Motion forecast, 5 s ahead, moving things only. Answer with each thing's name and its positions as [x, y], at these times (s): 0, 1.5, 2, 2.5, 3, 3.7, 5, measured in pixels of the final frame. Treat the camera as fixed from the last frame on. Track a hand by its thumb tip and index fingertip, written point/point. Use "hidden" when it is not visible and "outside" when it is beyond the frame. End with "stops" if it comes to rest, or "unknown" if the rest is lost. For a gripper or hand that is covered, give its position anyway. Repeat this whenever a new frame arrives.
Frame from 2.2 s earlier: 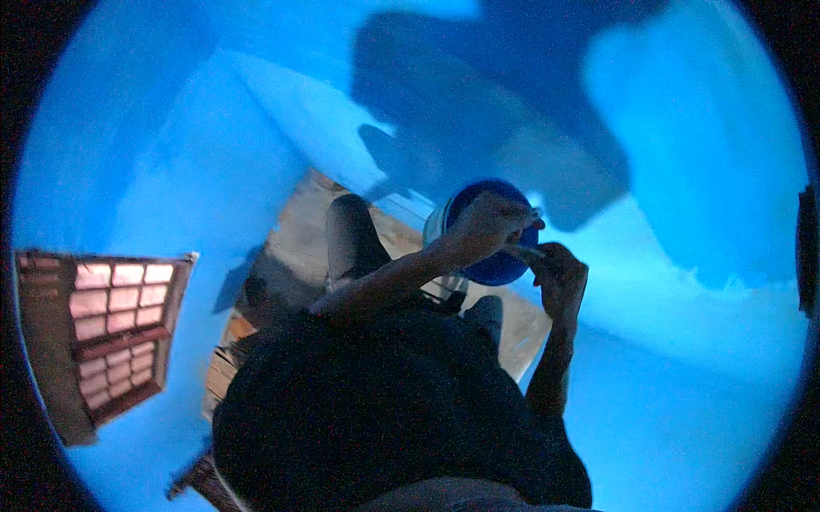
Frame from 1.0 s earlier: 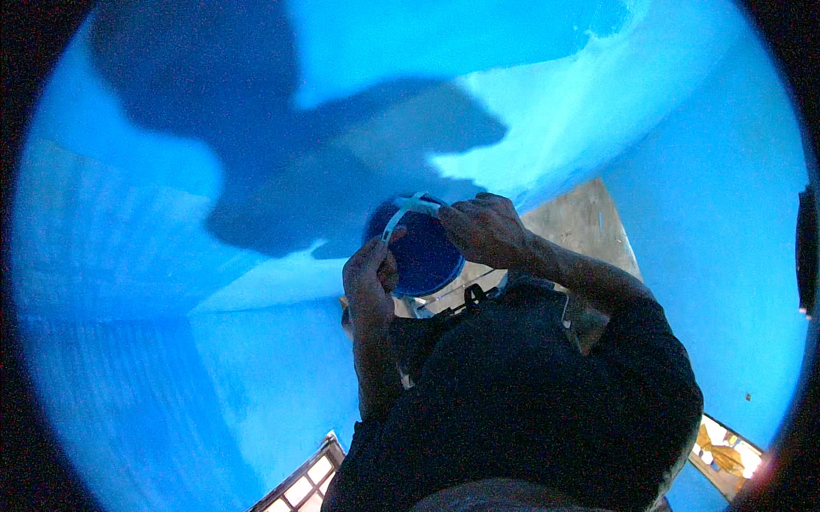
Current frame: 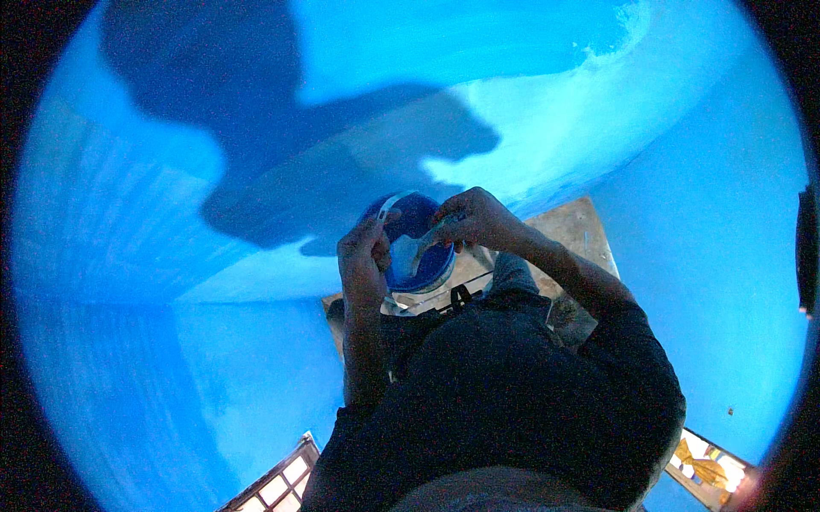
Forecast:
blue paint bucket: [409, 243] [422, 225] [426, 229] [432, 224] [407, 229] [411, 242] [416, 204]
paintbrush: [424, 241] [440, 224] [439, 235] [498, 199] [615, 101] [490, 129] [578, 75]
left hand: [375, 221]/[390, 214] [380, 196]/[395, 196] [395, 199]/[411, 200] [377, 191]/[393, 192] [357, 205]/[368, 201] [355, 220]/[365, 216] [362, 188]/[370, 187]
right hand: [442, 235]/[441, 224] [463, 209]/[466, 219] [466, 229]/[480, 226] [538, 192]/[534, 196] [624, 119]/[620, 117] [512, 154]/[506, 147] [586, 93]/[584, 95]

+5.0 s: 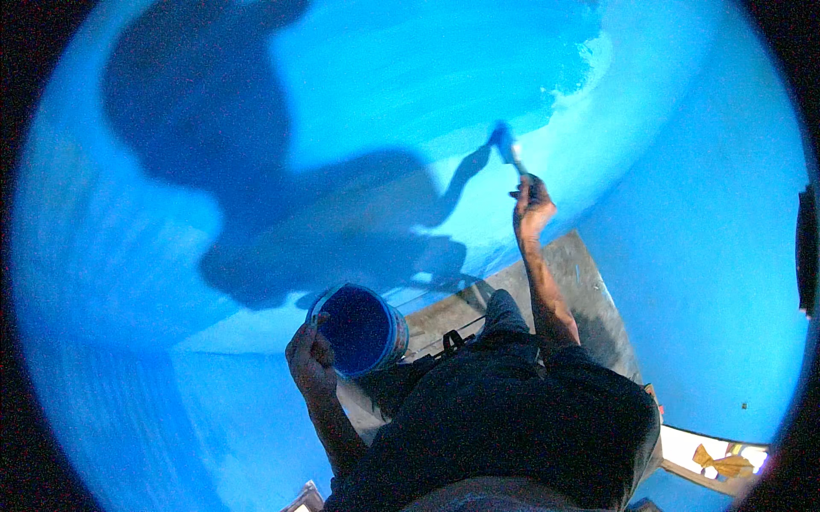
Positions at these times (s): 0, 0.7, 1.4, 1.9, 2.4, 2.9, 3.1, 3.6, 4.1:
blue paint bucket: [357, 330] [346, 271] [347, 238] [372, 243] [391, 243] [393, 276] [389, 285] [399, 297] [364, 298]
paintbrush: [514, 156] [398, 141] [418, 183] [412, 197] [406, 211] [371, 276] [389, 277] [436, 278] [379, 260]
left hand: [314, 326]/[322, 319] [324, 262]/[334, 258] [333, 215]/[349, 210] [366, 209]/[376, 219] [366, 227]/[370, 232] [343, 258]/[353, 269] [351, 271]/[359, 274] [399, 256]/[409, 263] [350, 286]/[366, 277]
right hand: [522, 177]/[521, 175] [431, 163]/[424, 157] [445, 161]/[446, 164] [388, 234]/[387, 228] [423, 223]/[428, 216] [387, 270]/[393, 262] [402, 265]/[408, 259] [438, 274]/[439, 261] [408, 265]/[404, 256]

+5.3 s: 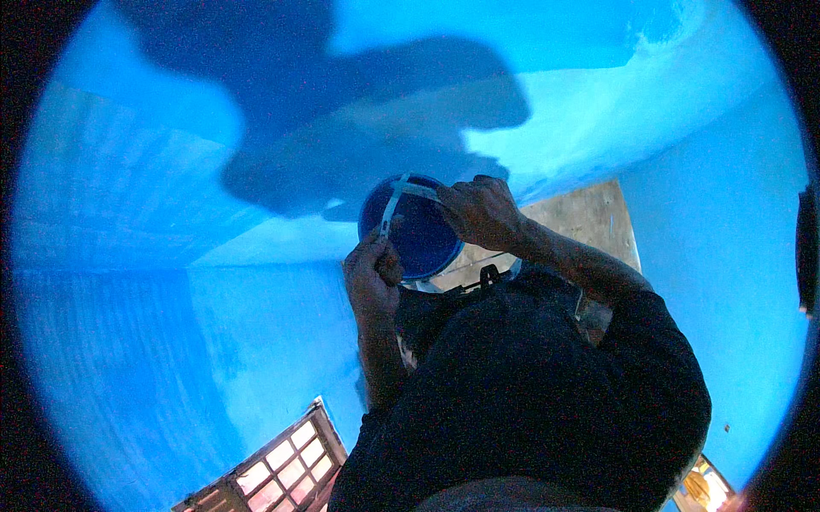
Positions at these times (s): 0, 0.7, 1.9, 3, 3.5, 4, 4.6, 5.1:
blue paint bucket: [411, 228] [419, 220] [407, 229] [408, 224] [393, 238] [415, 227] [415, 216] [436, 201]
paintbrush: [422, 192] [424, 229] [421, 193] [607, 108] [594, 95] [564, 94] [453, 114] [610, 101]
left hand: [380, 237]/[389, 231] [398, 200]/[408, 204] [375, 227]/[386, 220] [347, 213]/[361, 205] [334, 229]/[349, 219] [353, 221]/[366, 210] [366, 207]/[378, 201] [392, 196]/[401, 187]
right hand: [445, 213]/[442, 196] [433, 223]/[440, 217] [448, 210]/[449, 198] [634, 137]/[627, 134] [597, 118]/[600, 111] [583, 115]/[581, 109] [478, 149]/[479, 139] [609, 118]/[609, 114]

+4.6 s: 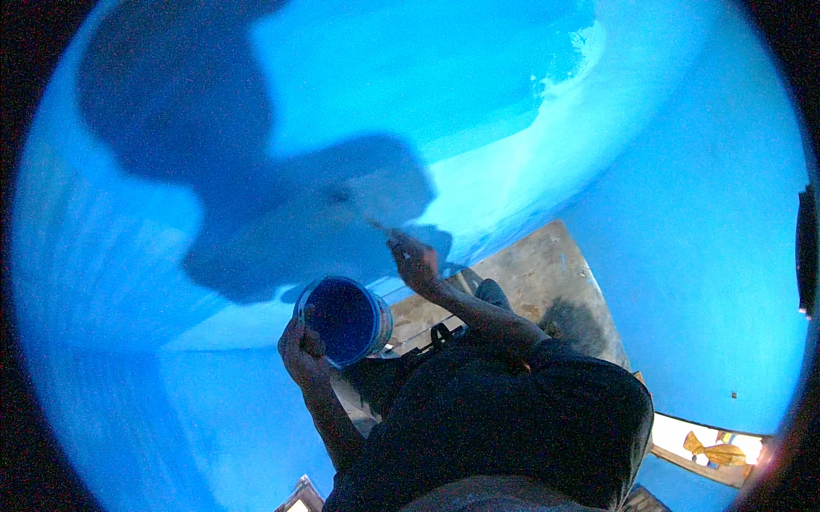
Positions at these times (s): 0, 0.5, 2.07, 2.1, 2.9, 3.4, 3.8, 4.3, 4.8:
blue paint bucket: [343, 321] [360, 305] [334, 308] [334, 312] [329, 314] [319, 317] [320, 323] [288, 326] [284, 342]
paintbrush: [365, 216] [514, 163] [349, 294] [348, 291] [322, 300] [325, 316] [341, 313] [308, 303] [294, 339]
left hand: [300, 321]/[310, 313] [320, 308]/[328, 298] [314, 286]/[325, 287] [315, 290]/[325, 292] [290, 312]/[295, 325] [293, 306]/[305, 297] [302, 309]/[317, 310] [266, 316]/[278, 329] [262, 331]/[272, 322]
right hand: [393, 245]/[393, 236] [514, 180]/[515, 175] [359, 293]/[362, 286] [364, 294]/[368, 287] [346, 304]/[348, 298] [332, 318]/[337, 307] [355, 312]/[356, 302] [324, 309]/[327, 302] [304, 339]/[313, 331]

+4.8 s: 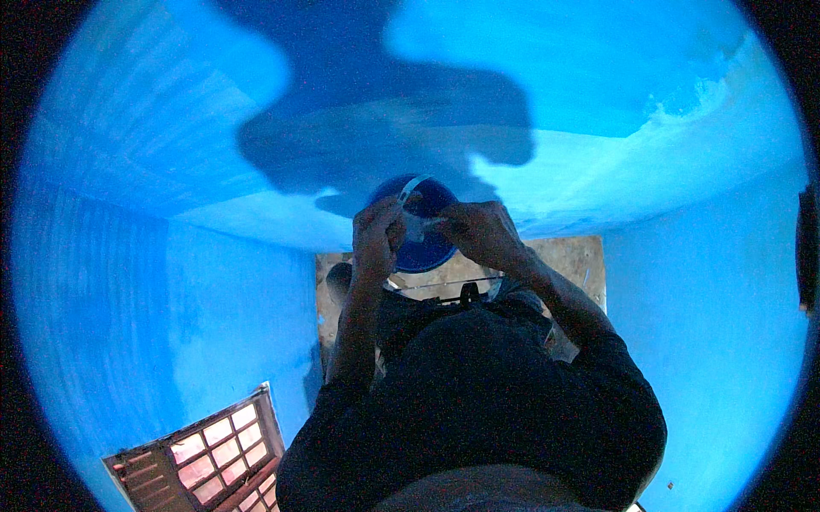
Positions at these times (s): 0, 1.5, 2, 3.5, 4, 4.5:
blue paint bucket: [414, 224] [403, 211] [394, 210] [394, 213] [396, 211] [365, 232]
paintbrush: [427, 225] [417, 202] [403, 226] [407, 209] [415, 183] [415, 229]
left hand: [394, 202]/[409, 199] [384, 188]/[397, 183] [383, 180]/[392, 175] [376, 189]/[388, 181] [374, 192]/[384, 187] [317, 206]/[331, 200]
right hand: [441, 230]/[452, 226] [433, 211]/[441, 205] [414, 228]/[418, 222] [424, 214]/[430, 208] [434, 197]/[438, 188] [455, 233]/[453, 228]

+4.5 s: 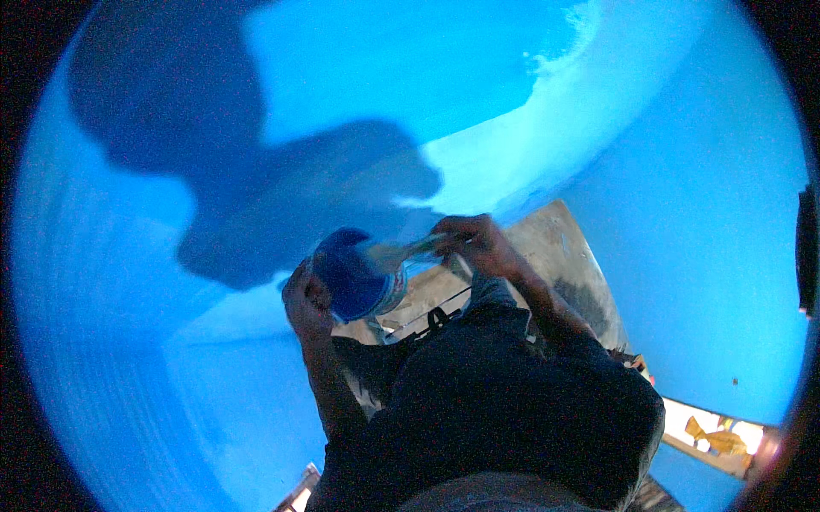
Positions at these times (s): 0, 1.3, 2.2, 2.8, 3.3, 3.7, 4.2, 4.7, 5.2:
blue paint bucket: [359, 275] [371, 265] [389, 231] [407, 223] [429, 185] [394, 188] [401, 195] [409, 182] [406, 182]
paintbrush: [404, 253] [492, 141] [435, 147] [416, 169] [473, 126] [404, 191] [417, 185] [402, 160] [403, 200]
left hand: [307, 268]/[317, 258] [320, 258]/[326, 252] [349, 230]/[347, 221] [367, 223]/[367, 219] [418, 168]/[419, 156] [377, 159]/[383, 151] [382, 163]/[393, 170] [383, 173]/[392, 163] [388, 179]/[365, 167]
right hand: [440, 242]/[436, 239] [508, 154]/[507, 149] [464, 163]/[460, 157] [437, 185]/[437, 175] [504, 105]/[495, 104] [415, 183]/[406, 178] [431, 178]/[425, 171] [432, 162]/[419, 153] [408, 183]/[409, 178]

